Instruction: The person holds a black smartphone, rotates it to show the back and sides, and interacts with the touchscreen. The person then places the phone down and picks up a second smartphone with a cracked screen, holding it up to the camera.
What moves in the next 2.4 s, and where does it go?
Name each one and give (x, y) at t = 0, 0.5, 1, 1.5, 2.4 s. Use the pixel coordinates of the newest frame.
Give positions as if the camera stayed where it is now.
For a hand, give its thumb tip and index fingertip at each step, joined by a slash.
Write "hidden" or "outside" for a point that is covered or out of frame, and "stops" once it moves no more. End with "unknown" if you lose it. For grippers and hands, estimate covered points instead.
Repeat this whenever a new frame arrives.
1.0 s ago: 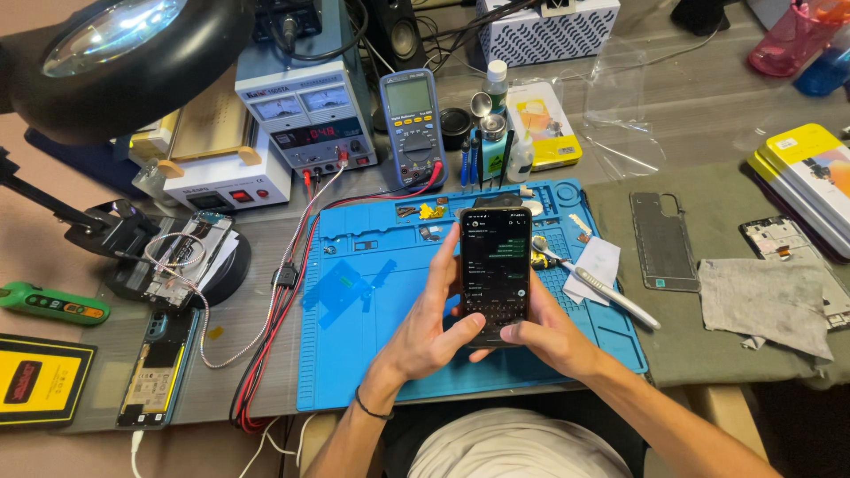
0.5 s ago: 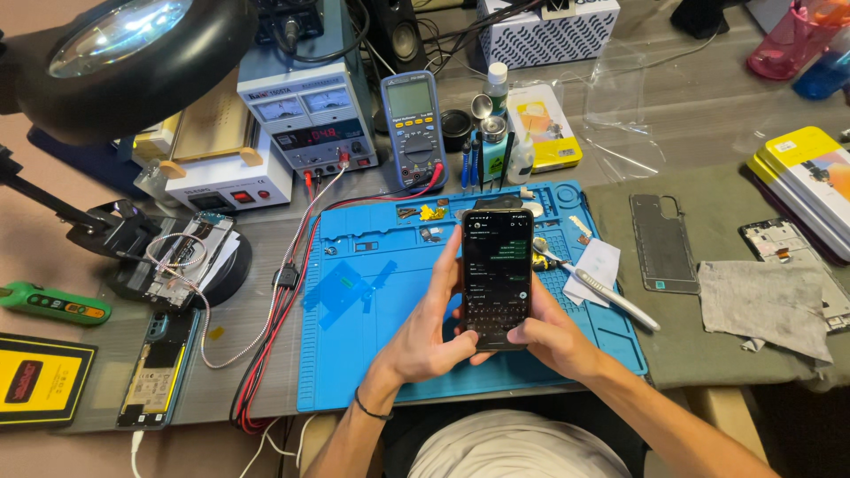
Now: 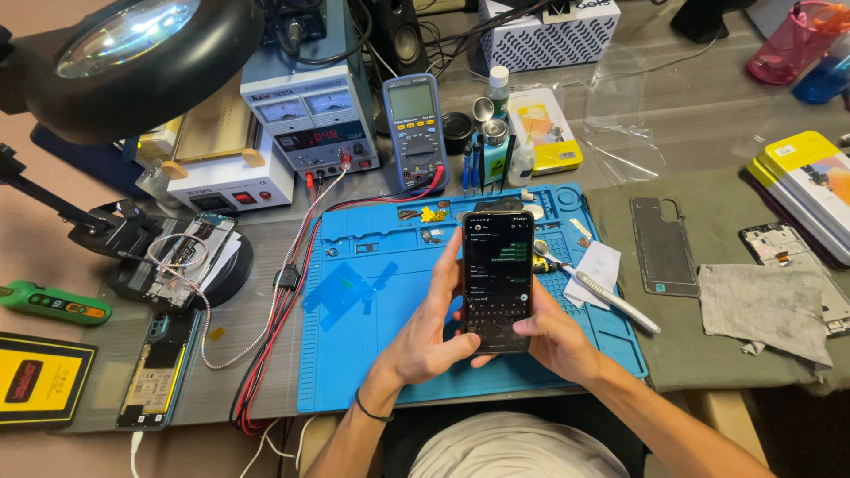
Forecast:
black smartphone: (498, 281) (497, 282) (498, 281) (488, 288) (11, 376)
left hand: (473, 340)/(459, 231) (475, 335)/(458, 233) (483, 327)/(461, 231) (444, 277)/(459, 236) outside
right hand: (513, 337)/(480, 265) (509, 342)/(479, 274) (525, 289)/(484, 251) (508, 307)/(472, 276) (490, 325)/(456, 327)

